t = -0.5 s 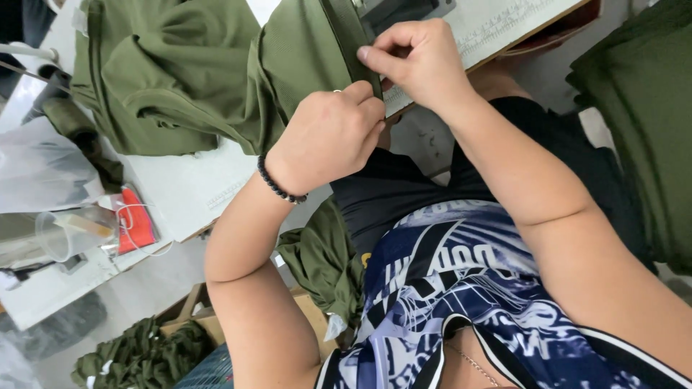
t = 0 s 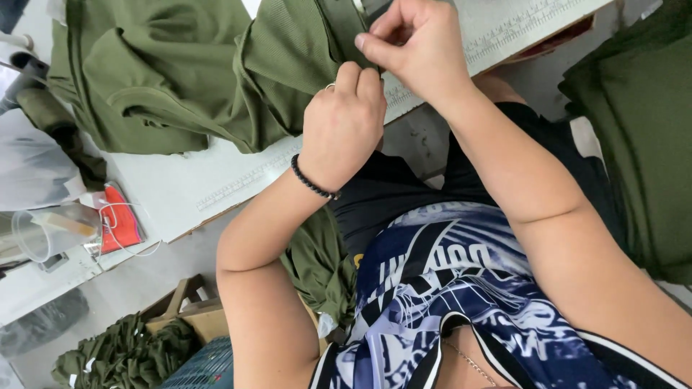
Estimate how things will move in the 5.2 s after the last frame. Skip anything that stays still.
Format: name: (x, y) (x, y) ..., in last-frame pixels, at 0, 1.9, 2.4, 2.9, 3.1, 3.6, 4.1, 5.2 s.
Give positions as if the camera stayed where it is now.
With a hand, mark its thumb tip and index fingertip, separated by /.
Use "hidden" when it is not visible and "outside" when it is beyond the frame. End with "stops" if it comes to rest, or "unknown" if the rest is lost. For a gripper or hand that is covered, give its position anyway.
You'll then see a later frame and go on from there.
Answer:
olive green shirt: (222, 70) (225, 104) (169, 105) (165, 98) (166, 78) (180, 73) (220, 110) (176, 102)
right hand: (360, 41)/(378, 45) (373, 98)/(392, 111) (393, 116)/(421, 114) (382, 110)/(408, 118) (378, 121)/(406, 130) (380, 124)/(406, 134) (360, 54)/(383, 64) (374, 65)/(406, 80)

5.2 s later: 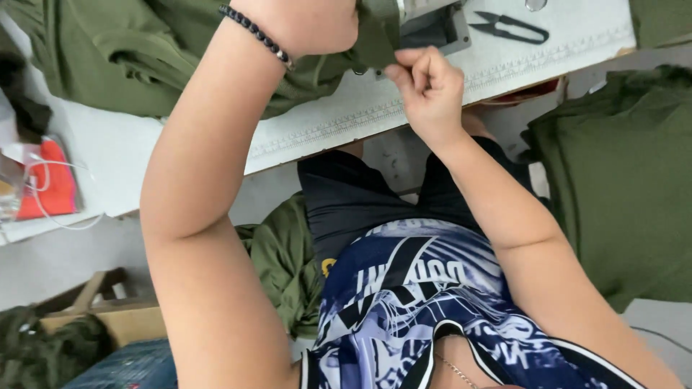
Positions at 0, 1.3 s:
olive green shirt: (178, 54) (219, 55)
right hand: (392, 68)/(421, 88) (391, 21)/(402, 34)

